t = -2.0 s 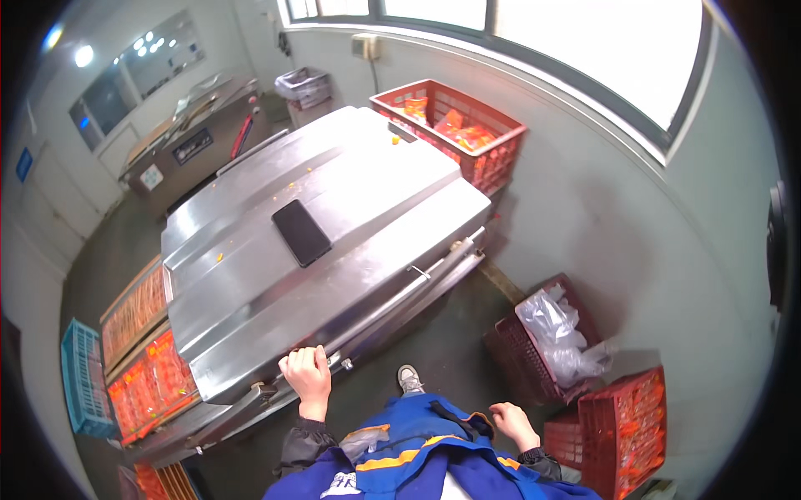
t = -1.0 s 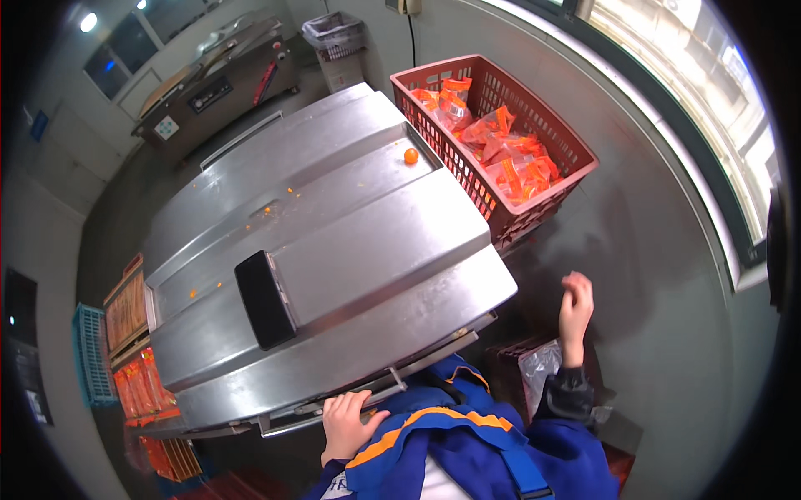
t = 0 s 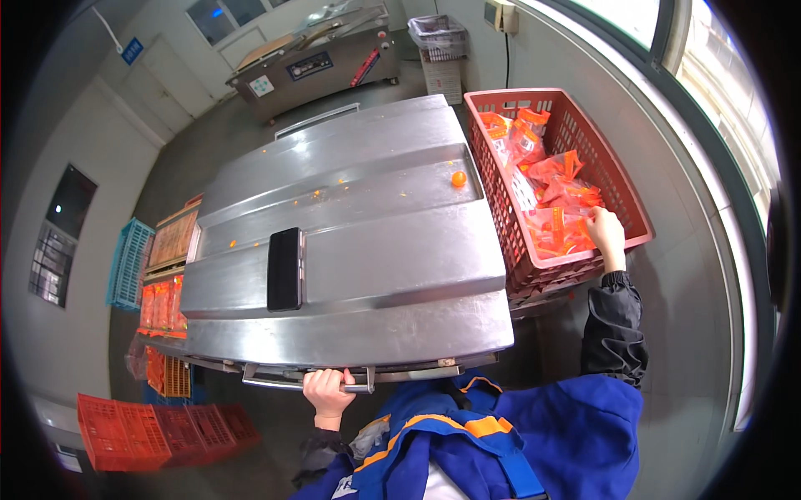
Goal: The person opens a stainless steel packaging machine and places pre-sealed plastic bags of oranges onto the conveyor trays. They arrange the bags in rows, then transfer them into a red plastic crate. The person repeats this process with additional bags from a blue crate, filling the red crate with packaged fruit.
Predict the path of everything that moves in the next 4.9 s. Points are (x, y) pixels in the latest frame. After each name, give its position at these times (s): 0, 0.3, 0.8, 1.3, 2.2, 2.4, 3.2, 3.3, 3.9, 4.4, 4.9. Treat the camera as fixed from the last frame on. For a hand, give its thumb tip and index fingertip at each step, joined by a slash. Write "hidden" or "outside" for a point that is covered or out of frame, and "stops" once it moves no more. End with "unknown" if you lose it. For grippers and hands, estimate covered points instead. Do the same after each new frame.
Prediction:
stainless steel machine lid: (350, 235) (348, 237) (348, 234) (347, 235) (345, 236) (343, 237) (337, 243) (331, 248) (329, 253) (336, 249) (343, 239)

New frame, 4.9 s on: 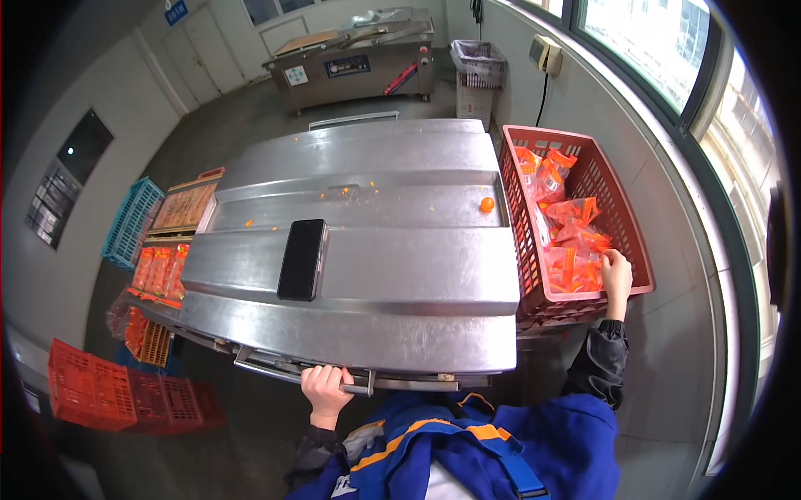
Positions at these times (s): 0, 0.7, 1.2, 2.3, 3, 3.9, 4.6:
stainless steel machine lid: (360, 242) (327, 220) (188, 236) stops
stack of vacuum-sealed orange bags: hidden hidden (323, 290) (342, 299) (157, 228) (175, 246) (175, 246)
left hand: (344, 369)/(339, 380) (276, 367)/(270, 365) (252, 388)/(235, 380) (326, 300)/(326, 289) (149, 236)/(156, 229) (387, 317)/(372, 286) unknown
right hand: (607, 256)/(608, 253) (615, 253)/(614, 251) (606, 236)/(603, 226) (358, 307)/(392, 279) (303, 251)/(314, 206) (549, 181)/(574, 158) (545, 158)/(548, 162)

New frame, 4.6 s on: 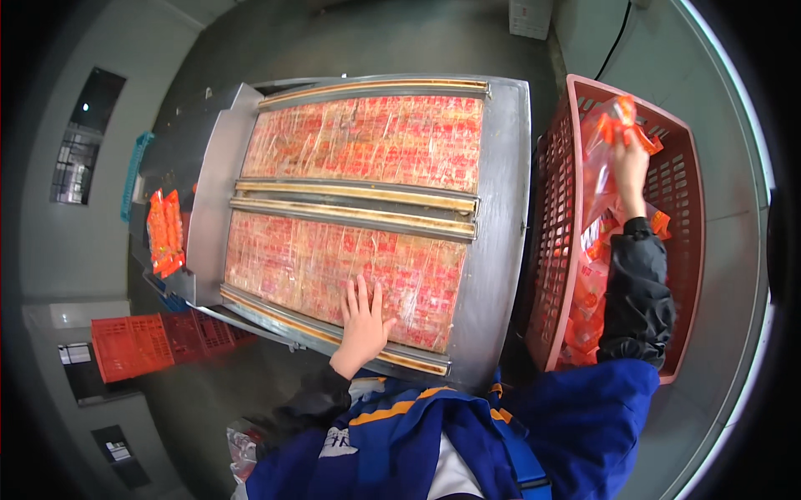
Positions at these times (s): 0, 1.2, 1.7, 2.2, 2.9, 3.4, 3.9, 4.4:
orange-trimmed bag of orange balls: hidden (373, 269) (365, 272) (386, 281) (391, 288) (385, 292) stops
orange-trimmed bag of orange balls: (609, 147) (297, 249) (288, 256) stops
orange-trimmed bag of orange balls: hidden (296, 290) (267, 292) stops
right hand: (616, 128)/(618, 131) (406, 293)/(417, 282) (393, 299)/(394, 299) (426, 312)/(427, 305) (386, 257)/(389, 230) (404, 322)/(399, 308) stops

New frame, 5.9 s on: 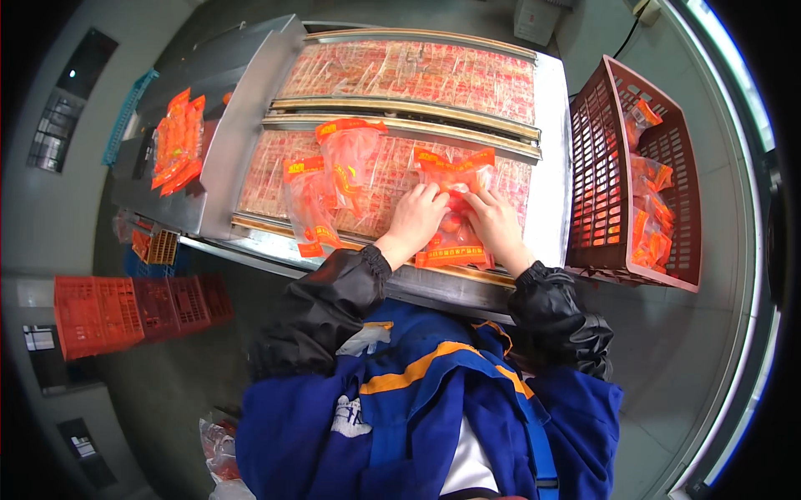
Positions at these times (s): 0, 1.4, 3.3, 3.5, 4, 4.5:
orange-trimmed bag of orange balls: (453, 207) (453, 199) (472, 207) stops
orange-trimmed bag of orange balls: (352, 161) (352, 161) (345, 161) (346, 158) (348, 178) (362, 193)
orange-trimmed bag of orange balls: (310, 204) (310, 204) (312, 188) (306, 164) (301, 171) (301, 171)
left hand: (443, 212)/(443, 199) (438, 277)/(450, 255) (330, 236)/(326, 215) (301, 208)/(306, 192) (344, 216)/(343, 191) (347, 244)/(350, 220)
right hand: (469, 212)/(466, 197) (461, 278)/(465, 255) (378, 176)/(389, 166) (375, 170)/(388, 159) (386, 169)/(383, 158) (370, 168)/(377, 144)

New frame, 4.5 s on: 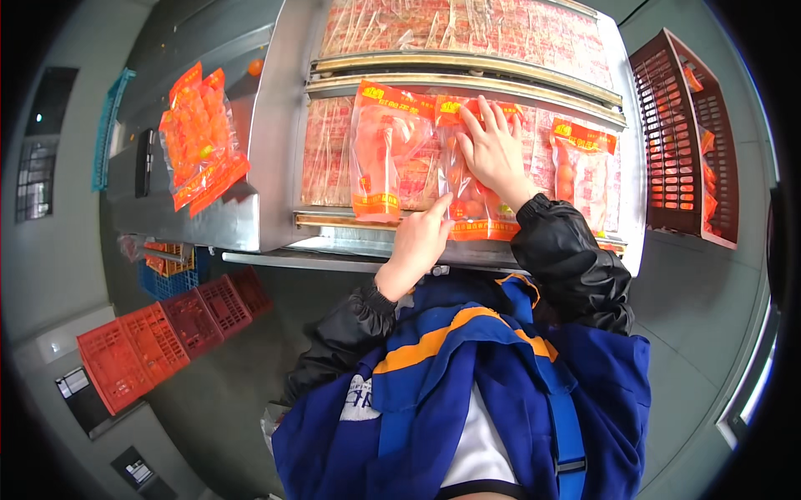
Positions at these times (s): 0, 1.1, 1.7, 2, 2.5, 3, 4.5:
left hand: (449, 223)/(446, 196) (467, 203)/(465, 187) (467, 184)/(465, 171) (467, 172)/(470, 156) (471, 157)/(472, 139) (463, 177)/(470, 154) (360, 189)/(361, 177)
right hand: (462, 134)/(466, 107) (494, 207)/(494, 194) (498, 186)/(495, 171) (489, 174)/(486, 160) (502, 159)/(491, 147) (511, 182)/(505, 166) (437, 164)/(437, 138)

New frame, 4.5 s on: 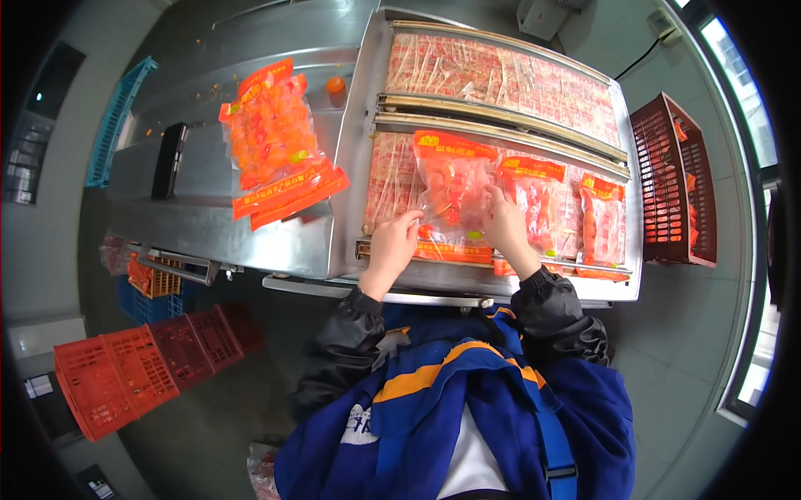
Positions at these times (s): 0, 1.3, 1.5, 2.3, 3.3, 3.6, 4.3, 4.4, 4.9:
left hand: (416, 225)/(418, 214) (439, 235)/(439, 220) (446, 202)/(445, 195) (450, 195)/(453, 186) (435, 188)/(440, 176) (430, 188)/(445, 152) (432, 261)/(438, 242) (429, 267)/(435, 245) (417, 251)/(417, 247)
right hand: (488, 208)/(489, 184) (463, 236)/(463, 225) (461, 205)/(460, 187) (473, 202)/(470, 196) (471, 188)/(465, 179) (468, 174)/(462, 171) (468, 260)/(464, 245) (477, 262)/(466, 251) (479, 257)/(480, 254)

